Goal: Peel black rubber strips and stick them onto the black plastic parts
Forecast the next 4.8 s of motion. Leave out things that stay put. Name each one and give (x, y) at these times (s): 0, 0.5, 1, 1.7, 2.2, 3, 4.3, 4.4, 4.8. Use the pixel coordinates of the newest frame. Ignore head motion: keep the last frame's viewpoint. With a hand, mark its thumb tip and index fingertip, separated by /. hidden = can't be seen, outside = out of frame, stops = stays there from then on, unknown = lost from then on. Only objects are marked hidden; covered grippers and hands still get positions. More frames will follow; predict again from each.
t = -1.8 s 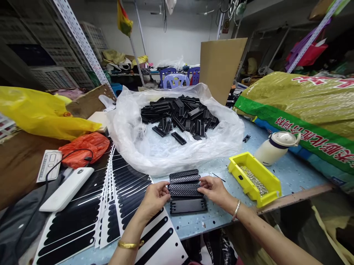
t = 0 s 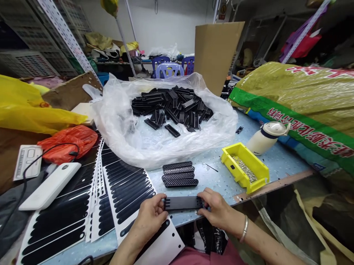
black patterned plastic part: (178, 166) (178, 166) (178, 166) (176, 167) (179, 173) stops
black patterned plastic part: (179, 171) (179, 171) (179, 171) (177, 172) (181, 179) stops
black patterned plastic part: (178, 177) (178, 177) (178, 177) (177, 177) (181, 184) stops
black patterned plastic part: (181, 183) (181, 183) (181, 183) (179, 182) (183, 190) stops
black patterned plastic part: (183, 202) (183, 191) (182, 187) (180, 189) (184, 197) (183, 203) stops
black rubber strip: (149, 238) (149, 238) (149, 238) (149, 238) (149, 238) (149, 238) (174, 212) (176, 193) (167, 202)
white backing sheet with black strips: (134, 200) (134, 200) (134, 200) (134, 200) (134, 200) (137, 214) (141, 209) (139, 210) (125, 216)
left hand: (169, 211)/(170, 198) (172, 195)/(171, 192) (165, 194)/(166, 178) (163, 169)/(165, 164) (158, 176)/(158, 166) outside (113, 260)/outside outside (106, 250)/(107, 251)
right hand: (202, 208)/(197, 198) (198, 193)/(198, 185) (198, 190)/(192, 180) (188, 162)/(186, 165) (195, 160)/(190, 163) (179, 234)/(175, 239) (179, 212)/(183, 201) (190, 198)/(194, 187) (182, 211)/(179, 209)

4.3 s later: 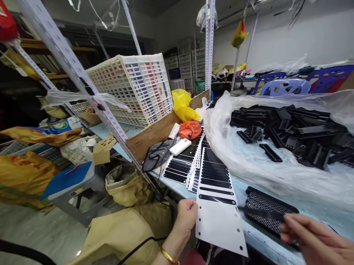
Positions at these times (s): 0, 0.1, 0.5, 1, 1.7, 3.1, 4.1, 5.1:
black patterned plastic part: (268, 225) (268, 225) (268, 225) (268, 225) (268, 225) (271, 219) stops
black rubber strip: (265, 214) (274, 201) (265, 198) (263, 215) (266, 220) (269, 227) (275, 235) (266, 224)
white backing sheet with black strips: (216, 191) (214, 191) (206, 186) (206, 180) stops
left hand: (201, 203)/(199, 211) (198, 203)/(195, 211) (207, 191)/(202, 193) (262, 204)/(252, 215) (276, 221)/(271, 230) (268, 218)/(260, 223) (255, 214)/(251, 215) (252, 216)/(251, 210)
right hand: (282, 216)/(284, 214) (306, 215)/(309, 213) (291, 218)/(286, 213) (309, 257)/(293, 235) (293, 238)/(283, 234) (297, 243)/(287, 234) (299, 244)/(290, 243) (282, 233)/(279, 231)

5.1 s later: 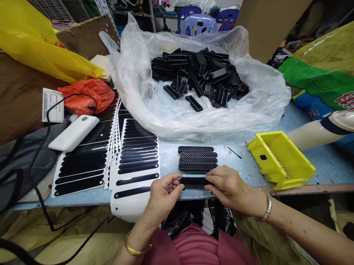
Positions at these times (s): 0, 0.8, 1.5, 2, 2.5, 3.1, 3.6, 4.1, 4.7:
left hand: (184, 185)/(184, 178) (185, 184)/(184, 177) (185, 185)/(184, 178) (184, 180)/(184, 177) (189, 176)/(184, 179) stops
right hand: (207, 184)/(205, 183) (206, 183)/(206, 183) (206, 183)/(209, 187) (207, 184)/(210, 188) (206, 183)/(211, 187) (207, 184)/(204, 180) (209, 186)/(204, 178) (209, 184)/(205, 175) (209, 184)/(219, 177)

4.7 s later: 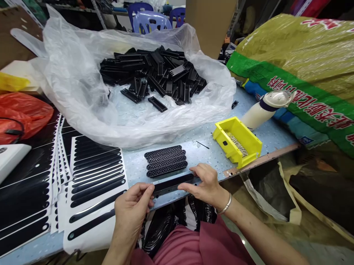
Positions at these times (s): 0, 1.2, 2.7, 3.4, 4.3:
black rubber strip: (95, 222) (95, 222) (106, 238) (118, 234) outside
white backing sheet with black strips: (97, 188) (97, 188) (112, 196) (114, 207) (109, 193)
left hand: (156, 185)/(154, 188) (160, 183)/(156, 186) outside outside/(85, 259) (102, 232)/(125, 241)
right hand: (179, 187)/(190, 175) (191, 174)/(194, 184) (110, 240)/(111, 243) (94, 253)/(94, 241) outside

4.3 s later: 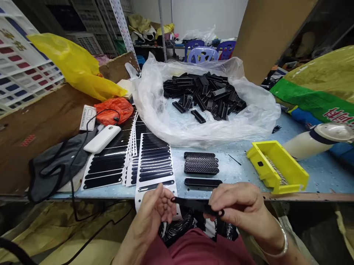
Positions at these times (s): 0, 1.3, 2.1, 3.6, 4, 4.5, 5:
black rubber strip: (197, 206) (204, 179) (204, 170) (197, 172) stops
left hand: (165, 186)/(172, 201) (192, 172)/(191, 186) (186, 172)/(186, 169) stops
right hand: (218, 215)/(213, 211) (219, 182)/(215, 184) (217, 172)/(216, 172) (207, 174)/(206, 175) stops

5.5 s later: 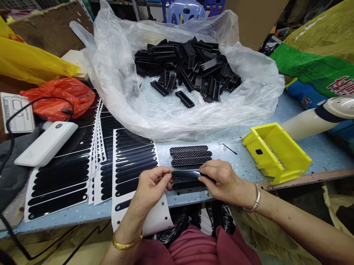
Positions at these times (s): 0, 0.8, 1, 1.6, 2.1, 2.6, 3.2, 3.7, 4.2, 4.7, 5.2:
right hand: (200, 175)/(199, 177) (201, 177)/(200, 177) (201, 177)/(200, 177) (200, 177)/(200, 179) (201, 178)/(203, 181) (200, 176)/(197, 172) (201, 175)/(198, 170) (204, 175)/(199, 168) (212, 175)/(211, 164) (205, 173)/(209, 165) (206, 159)/(217, 171)

